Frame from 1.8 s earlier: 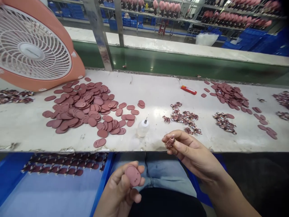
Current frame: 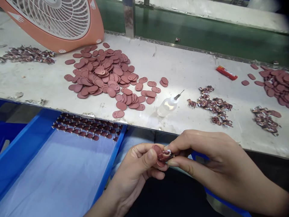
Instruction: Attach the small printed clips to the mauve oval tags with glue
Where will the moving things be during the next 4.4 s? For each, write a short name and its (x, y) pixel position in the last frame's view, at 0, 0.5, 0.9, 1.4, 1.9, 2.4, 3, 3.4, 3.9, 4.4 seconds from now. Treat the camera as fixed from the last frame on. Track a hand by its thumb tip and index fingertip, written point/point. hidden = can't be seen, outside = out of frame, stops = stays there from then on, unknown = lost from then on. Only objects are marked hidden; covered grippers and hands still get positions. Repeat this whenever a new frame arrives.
mauve oval tag: (158, 156) (158, 156) (155, 156) (154, 167) (155, 158) (150, 155) (142, 154) (126, 136) (99, 147) (101, 143)
small printed clip: (166, 155) (164, 157) (160, 161) (161, 165) (163, 170) (155, 157) (145, 157) (120, 147) (93, 147) (96, 144)
left hand: (157, 149)/(166, 156) (156, 148)/(166, 159) (156, 150)/(161, 162) (163, 177)/(164, 161) (157, 157)/(166, 156) (149, 147)/(160, 155) (137, 147)/(154, 156) (126, 154)/(124, 151) (97, 143)/(99, 145) (99, 143)/(96, 144)
right hand: (172, 161)/(169, 161) (173, 163)/(169, 165) (168, 165)/(166, 169) unknown

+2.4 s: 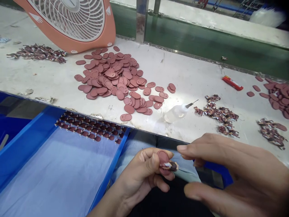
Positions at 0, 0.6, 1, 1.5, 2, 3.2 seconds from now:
translucent glue bottle with needle tip: (176, 114) (176, 114) (176, 114) (176, 114) (176, 114) (166, 139)
mauve oval tag: (164, 163) (154, 161) (137, 141) (103, 148) (103, 144) (91, 139)
small printed clip: (170, 166) (159, 165) (131, 152) (97, 148) (98, 144) (88, 139)
mauve oval tag: (126, 118) (126, 118) (126, 118) (126, 118) (126, 118) (141, 164)
left hand: (161, 155)/(171, 163) (147, 153)/(163, 163) (136, 159)/(132, 156) (102, 144)/(102, 146) (101, 144)/(98, 144) (136, 157)/(142, 160)
right hand: (185, 184)/(179, 157) (166, 165)/(157, 161) (145, 155)/(140, 150) (134, 171)/(131, 169) (151, 162)/(146, 161) (156, 141)/(156, 140)

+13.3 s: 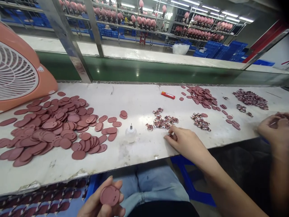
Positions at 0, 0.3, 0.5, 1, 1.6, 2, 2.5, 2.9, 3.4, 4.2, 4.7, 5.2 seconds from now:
mauve oval tag: hidden (114, 203) (117, 213) outside outside outside (117, 216) outside outside outside outside outside
small printed clip: (172, 135) (161, 146) (143, 180) (124, 207) outside outside outside outside outside outside outside outside
right hand: (166, 134)/(169, 134) (162, 147)/(157, 144) (145, 182)/(139, 179) (129, 208)/(119, 216) (128, 214)/outside outside outside outside unknown

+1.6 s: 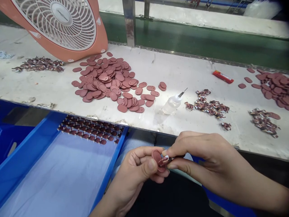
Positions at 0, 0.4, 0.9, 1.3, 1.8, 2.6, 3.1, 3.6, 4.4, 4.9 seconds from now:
mauve oval tag: (158, 160) (157, 161) (154, 159) (158, 162) (164, 183) (149, 160) (143, 159) (138, 152) (105, 147) (109, 146)
small printed clip: (165, 160) (163, 164) (159, 163) (164, 169) (160, 166) (154, 162) (148, 161) (141, 155) (100, 149) (103, 148)
left hand: (160, 159)/(166, 154) (156, 159)/(162, 154) (153, 159)/(159, 154) (159, 164)/(164, 156) (170, 199)/(167, 172) (143, 157)/(157, 153) (136, 159)/(152, 152) (121, 145)/(144, 141) (102, 148)/(102, 150) (107, 146)/(104, 147)
right hand: (169, 161)/(164, 162) (169, 164)/(162, 167) (166, 163)/(162, 170) (172, 168)/(168, 178) unknown

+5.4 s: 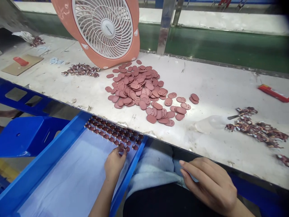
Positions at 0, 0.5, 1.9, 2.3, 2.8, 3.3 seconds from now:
translucent glue bottle with needle tip: (211, 124) (210, 124) (209, 170) (208, 170) (211, 170) (207, 172)
mauve oval tag: (151, 119) (155, 132) (182, 174) (182, 173) (185, 171) (182, 176)
left hand: (125, 150)/(122, 150) (158, 142)/(156, 128) (128, 146)/(127, 144) (128, 145)/(124, 143) (129, 144)/(125, 142) (158, 176)/(149, 155)
right hand: (186, 168)/(183, 166) (198, 125)/(203, 116) (186, 165)/(191, 156) (187, 164)/(191, 156) (190, 162)/(193, 155) (187, 168)/(191, 158)

